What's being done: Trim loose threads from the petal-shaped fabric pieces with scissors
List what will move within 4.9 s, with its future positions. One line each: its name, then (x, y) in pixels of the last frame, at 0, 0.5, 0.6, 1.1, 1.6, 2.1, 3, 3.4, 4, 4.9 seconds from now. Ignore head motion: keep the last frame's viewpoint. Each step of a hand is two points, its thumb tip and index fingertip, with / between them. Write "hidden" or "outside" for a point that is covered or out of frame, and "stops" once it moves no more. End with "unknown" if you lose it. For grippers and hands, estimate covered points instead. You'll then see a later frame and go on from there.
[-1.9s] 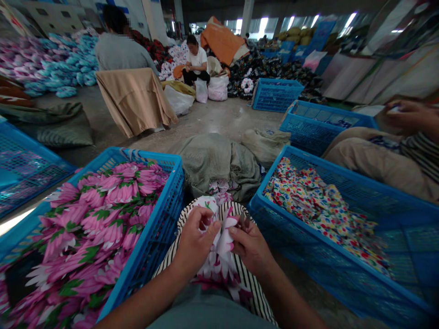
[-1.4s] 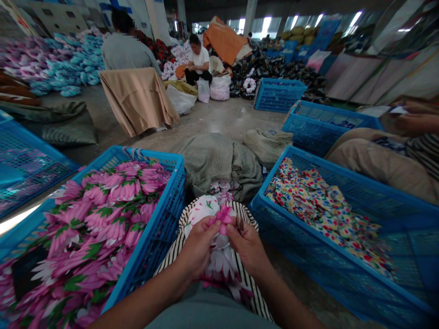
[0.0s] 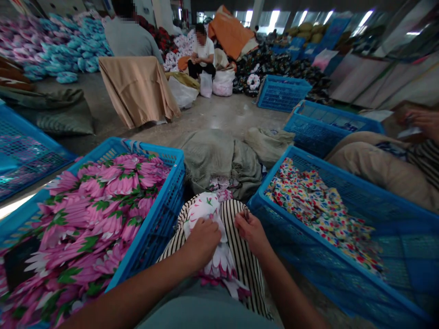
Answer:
small thread scissors: (247, 216) (245, 215) (248, 213) (246, 219) (257, 222) hidden hidden (261, 231) (238, 239) (225, 240)
pink and white petal fabric piece: (211, 224) (219, 229) (222, 229) (221, 242) (226, 246) (222, 236) (223, 238) (217, 236) (219, 248) (217, 246)
left hand: (222, 243)/(222, 244) (214, 211)/(210, 217) (215, 213)/(212, 218) (225, 228)/(220, 227) (227, 226)/(220, 235) (222, 214)/(217, 214) (224, 218)/(219, 217) (210, 239)/(219, 239) (216, 237)/(215, 239) (211, 240)/(212, 241)

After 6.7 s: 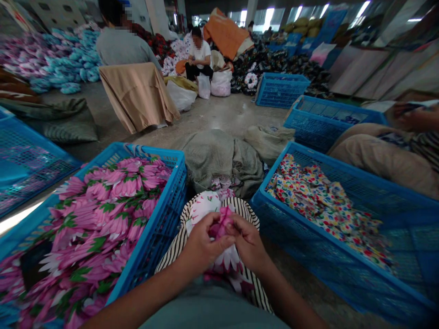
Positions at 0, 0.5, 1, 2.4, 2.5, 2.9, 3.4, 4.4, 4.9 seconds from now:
small thread scissors: hidden (251, 232) hidden hidden hidden (267, 214) hidden hidden (241, 228)
pink and white petal fabric piece: hidden hidden (214, 250) (221, 232) (223, 232) (222, 234) (221, 232) (222, 234) (227, 229)
left hand: (230, 229)/(224, 218) (207, 206)/(212, 222) (133, 211)/(121, 209) (219, 216)/(215, 218) (222, 217)/(217, 219) (227, 220)/(228, 217) (224, 219)/(226, 215) (227, 220)/(229, 215) (222, 234)/(232, 232)
right hand: (227, 225)/(227, 233) (236, 239)/(234, 244) (233, 237)/(238, 240) (245, 225)/(244, 226) (239, 229)/(239, 228) (253, 214)/(256, 226) (251, 222)/(239, 228) (247, 219)/(247, 237) (244, 226)/(240, 238)

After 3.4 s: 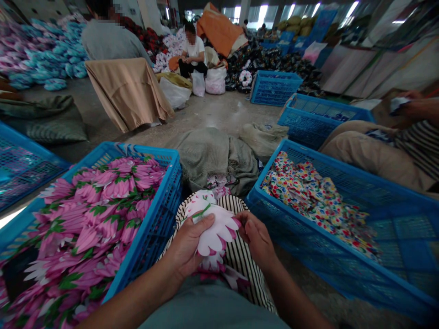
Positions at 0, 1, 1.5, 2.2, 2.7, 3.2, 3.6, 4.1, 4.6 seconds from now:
small thread scissors: hidden hidden (236, 226) (230, 236) (229, 241) (228, 243) (226, 244) hidden hidden
pink and white petal fabric piece: (216, 230) (217, 232) (222, 227) (216, 234) (219, 238) (220, 238) (218, 240) stops
left hand: (219, 217)/(221, 213) (221, 218)/(223, 213) (217, 233)/(227, 230) (212, 235)/(218, 229) (220, 240)/(225, 235) (220, 240)/(225, 235) (220, 241)/(224, 237) (221, 242)/(226, 237) (217, 242)/(221, 236)
right hand: (245, 219)/(234, 226) (241, 217)/(241, 235) (238, 224)/(235, 236) (230, 242)/(231, 249) (230, 245)/(235, 256) (230, 245)/(230, 256) (227, 246)/(226, 257) (243, 238)/(237, 239) (254, 212)/(254, 219)

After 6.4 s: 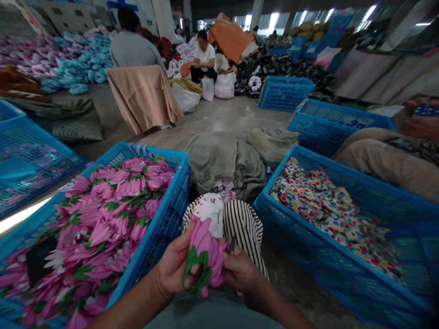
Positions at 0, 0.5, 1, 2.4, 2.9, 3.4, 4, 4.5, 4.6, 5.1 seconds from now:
small thread scissors: (231, 246) (259, 217) (262, 222) (237, 222) (237, 221) hidden hidden (252, 219) (258, 217) (256, 218)
pink and white petal fabric piece: hidden hidden (215, 207) (223, 237) (224, 238) (233, 235) (229, 238) (228, 235) (225, 230) (229, 230)
right hand: (220, 256)/(212, 257) (250, 217)/(249, 225) (252, 222)/(252, 231) (238, 231)/(234, 223) (237, 228)/(233, 224) (254, 217)/(241, 213) (245, 220)/(236, 229) (253, 210)/(245, 225) (258, 210)/(248, 221) (248, 220)/(242, 221)

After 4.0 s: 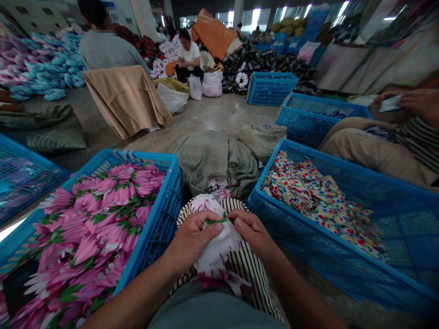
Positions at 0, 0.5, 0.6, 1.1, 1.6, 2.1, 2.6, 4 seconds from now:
small thread scissors: hidden (242, 218) (248, 215) (246, 216) (244, 217) (242, 218) (239, 216) (244, 233)
pink and white petal fabric piece: (219, 240) (218, 237) (214, 233) (219, 232) (220, 233) (216, 227) (219, 228) (216, 244)
left hand: (224, 225)/(222, 227) (222, 223)/(218, 226) (217, 216)/(212, 218) (215, 212)/(214, 205) (219, 213)/(216, 208) (216, 206)/(215, 210) (214, 205)/(216, 208) (217, 233)/(217, 231)
right hand: (234, 220)/(227, 229) (242, 209)/(236, 225) (248, 208)/(239, 220) (238, 219)/(232, 220) (239, 217)/(232, 226) (231, 220)/(226, 219) (224, 218)/(225, 222) (229, 233)/(227, 238)

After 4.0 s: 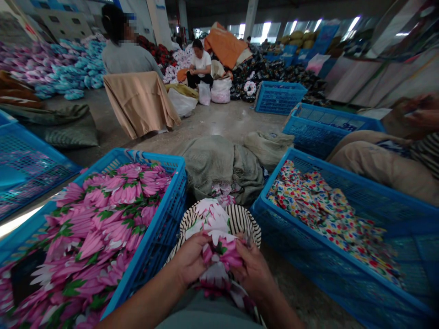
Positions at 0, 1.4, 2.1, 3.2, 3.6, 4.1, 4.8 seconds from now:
small thread scissors: (250, 241) (252, 231) (235, 231) (257, 214) (232, 237) (234, 235) (236, 237)
pink and white petal fabric piece: hidden (212, 228) (216, 235) (211, 250) (214, 252) (216, 249) (220, 256)
right hand: (235, 240)/(232, 245) (240, 226)/(241, 237) (223, 233)/(224, 237) (241, 214)/(244, 222) (232, 240)/(226, 244) (238, 236)/(233, 244) (241, 231)/(236, 250)

